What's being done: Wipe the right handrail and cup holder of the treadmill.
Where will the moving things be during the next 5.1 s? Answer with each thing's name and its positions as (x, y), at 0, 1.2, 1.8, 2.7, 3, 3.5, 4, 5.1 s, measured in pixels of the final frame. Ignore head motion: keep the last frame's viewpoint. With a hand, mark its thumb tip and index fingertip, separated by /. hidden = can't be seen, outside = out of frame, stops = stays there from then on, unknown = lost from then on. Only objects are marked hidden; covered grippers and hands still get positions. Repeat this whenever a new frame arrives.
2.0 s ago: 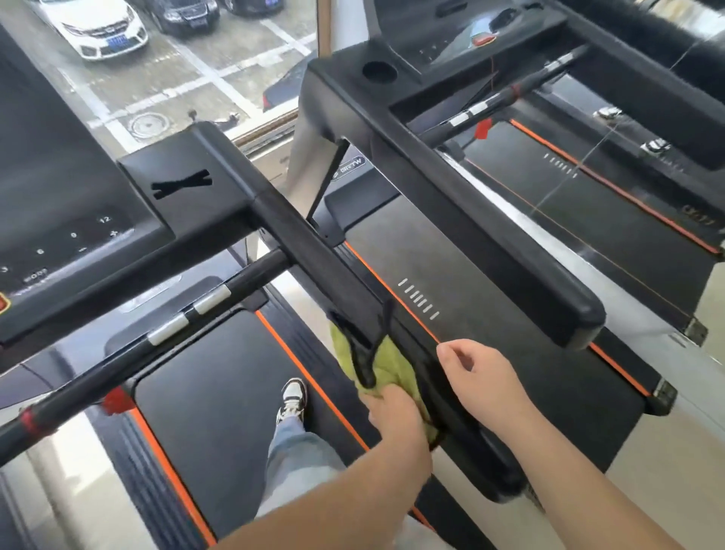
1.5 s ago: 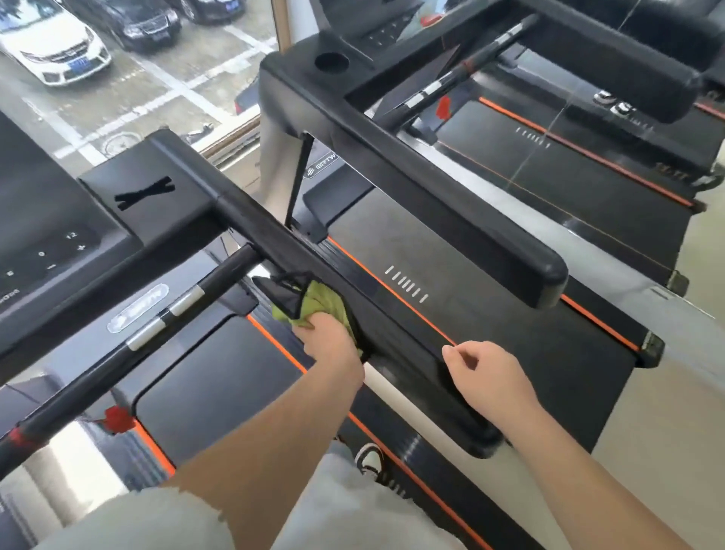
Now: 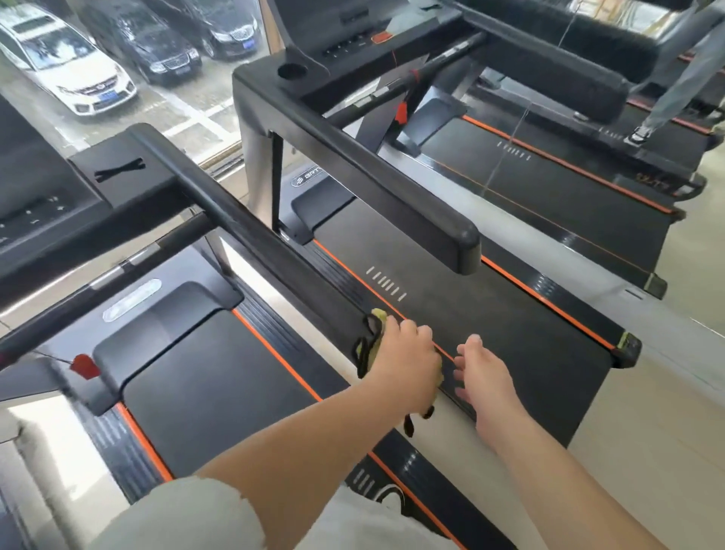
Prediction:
green and dark gray cleaning cloth: (374, 342) (391, 357) (277, 239) (157, 144) (188, 177) (131, 120) (187, 169) (190, 198)
left hand: (427, 385)/(422, 361) (304, 286)/(322, 277) (205, 207)/(220, 207) (106, 186)/(127, 188) (125, 177)/(138, 177) (109, 179)/(123, 189) (151, 198)/(165, 196) (188, 208)/(188, 222)
right hand: (476, 339)/(458, 348) (375, 295)/(377, 321) (256, 236)/(297, 241) (149, 148)/(176, 140) (185, 186)/(208, 165) (122, 119)/(150, 114) (179, 177)/(205, 169) (191, 182)/(189, 198)

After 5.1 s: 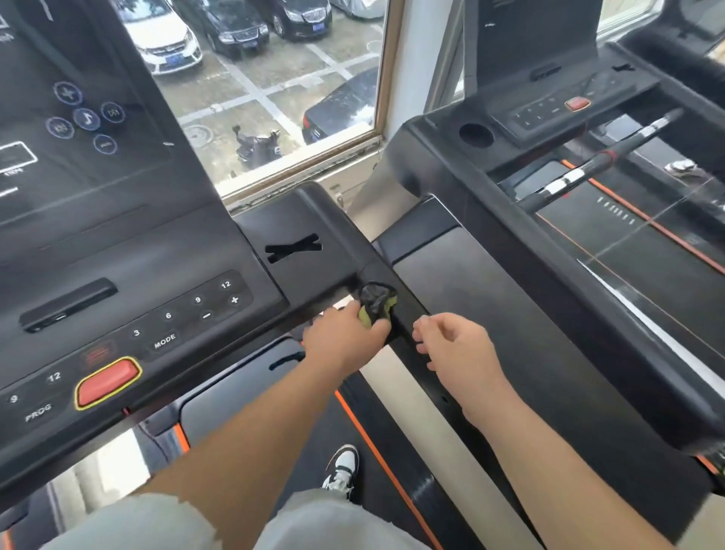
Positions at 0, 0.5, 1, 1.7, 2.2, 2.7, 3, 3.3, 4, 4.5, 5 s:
green and dark gray cleaning cloth: (376, 303) (292, 384) (348, 357) (402, 418) (428, 398) outside (535, 495) (468, 297) outside outside outside
left hand: (382, 323)/(362, 325) (294, 421)/(280, 372) (343, 407)/(345, 350) (410, 422)/(397, 397) (431, 388)/(409, 389) outside (540, 481)/(525, 473) (475, 333)/(450, 294) outside outside outside
right hand: (424, 320)/(414, 338) (396, 335)/(387, 353) (401, 331)/(392, 342) (476, 360)/(465, 368) (582, 446)/(573, 464) outside (667, 535)/(660, 529) (619, 482)/(610, 489) (707, 548)/(700, 547) outside outside

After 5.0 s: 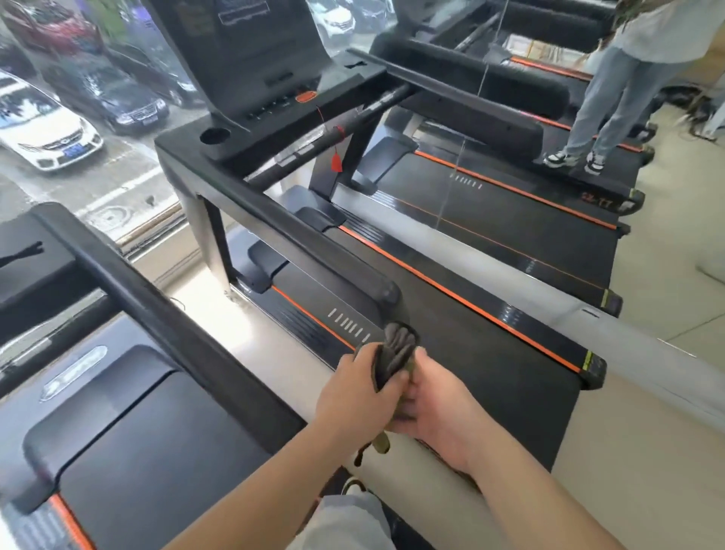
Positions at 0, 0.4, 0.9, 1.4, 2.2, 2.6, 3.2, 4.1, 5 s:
green and dark gray cleaning cloth: (393, 361) (372, 308) (391, 196) (428, 118) (288, 104) (218, 100) (204, 129) (220, 142) (231, 145)
left hand: (409, 368)/(392, 359) (349, 270)/(372, 283) (357, 166)/(379, 180) (410, 86)/(418, 104) (262, 84)/(269, 101) (190, 82)/(184, 96) (219, 133)/(220, 133) (224, 129)/(222, 132) (225, 132)/(222, 137)
right hand: (419, 349)/(382, 363) (369, 258)/(372, 284) (386, 153)/(389, 183) (413, 99)/(407, 113) (273, 80)/(279, 84) (251, 99)/(226, 94) (248, 126)/(209, 112) (248, 126)/(209, 113) (248, 126)/(205, 108)

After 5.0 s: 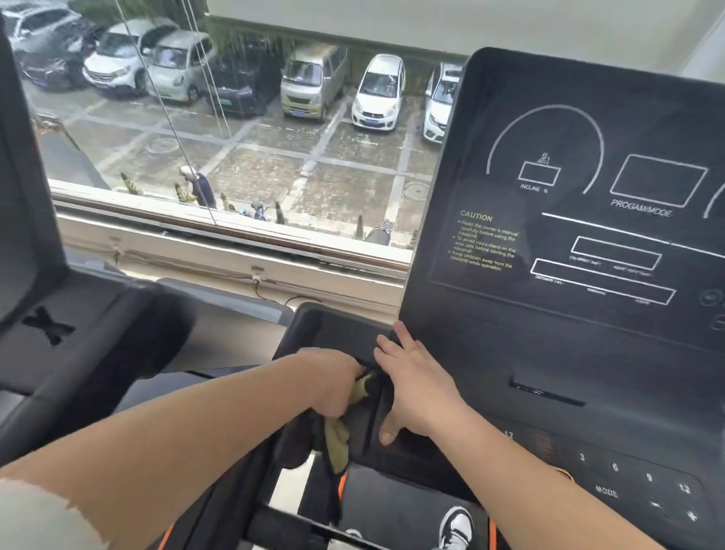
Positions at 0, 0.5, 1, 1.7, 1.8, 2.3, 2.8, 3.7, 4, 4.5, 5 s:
green and dark gray cleaning cloth: (331, 422) (350, 420) (326, 332) (292, 339) (316, 369) (327, 363) (343, 301) (332, 329) (331, 325) (297, 368) (305, 340)
left hand: (344, 402)/(350, 388) (349, 368)/(341, 373) (327, 400)/(337, 381) (294, 347)/(293, 327) (329, 410)/(340, 365) (345, 410)/(353, 388) (353, 308)/(357, 291) (345, 376)/(349, 343) (339, 355)/(344, 326) (287, 405)/(268, 362) (298, 372)/(282, 335)
right hand: (378, 433)/(374, 338) (392, 394)/(373, 337) (379, 431)/(376, 337) (376, 438)/(372, 337) (376, 437)/(373, 333) (377, 432)/(375, 325) (375, 434)/(369, 334) (374, 435)/(371, 332) (378, 430)/(374, 327) (376, 434)/(373, 336) (374, 435)/(371, 353)

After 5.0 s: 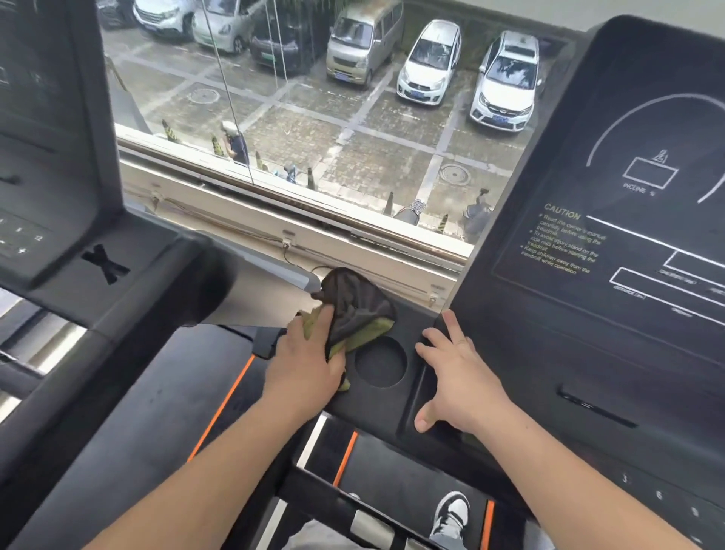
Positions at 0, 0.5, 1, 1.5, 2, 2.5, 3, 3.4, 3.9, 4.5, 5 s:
green and dark gray cleaning cloth: (349, 315) (360, 298) (385, 358) (380, 336) (380, 280) (308, 362) (263, 406) (304, 319) (361, 263) (296, 367) outside
left hand: (340, 346)/(326, 307) (351, 325)/(342, 293) (426, 396)/(426, 359) (369, 374)/(377, 329) (373, 287)/(369, 256) (304, 398)/(284, 357) (254, 415)/(251, 417) (314, 334)/(306, 310) (374, 280)/(360, 259) (331, 403)/(296, 339) outside/(183, 509)
right hand: (412, 420)/(416, 338) (412, 417)/(414, 335) (467, 397)/(462, 370) (424, 397)/(433, 342) (406, 430)/(419, 334) (403, 432)/(421, 337) (313, 469)/(334, 443) (322, 410)/(335, 384) (375, 370)/(379, 343) (332, 419)/(329, 427) (317, 527)/(336, 505)

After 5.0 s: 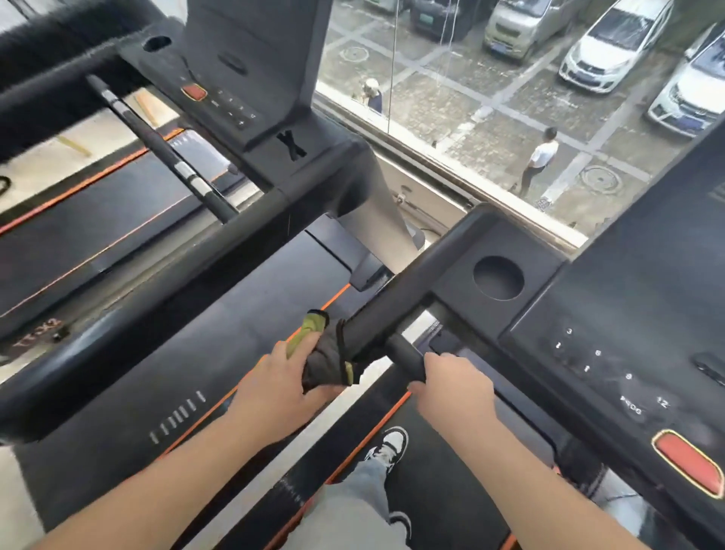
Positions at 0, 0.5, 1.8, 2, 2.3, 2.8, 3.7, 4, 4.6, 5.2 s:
green and dark gray cleaning cloth: (321, 349) (364, 306) (381, 310) (352, 329) (401, 293) (315, 371) (199, 466) (251, 414) (209, 463) (210, 456)
left hand: (344, 385)/(318, 323) (387, 353)/(368, 297) (391, 334)/(371, 287) (365, 359)/(346, 306) (413, 308)/(388, 267) (326, 409)/(307, 345) (202, 524)/(193, 438) (267, 457)/(250, 396) (207, 487)/(199, 439) (202, 472)/(217, 424)
right hand: (410, 378)/(428, 372) (420, 384)/(423, 382) (414, 372)/(423, 368) (415, 370)/(422, 365) (414, 373)/(424, 371) (393, 367)/(400, 356) (280, 451)/(276, 384) (294, 429)/(275, 379) (273, 455)/(276, 392) (262, 449)/(268, 382)

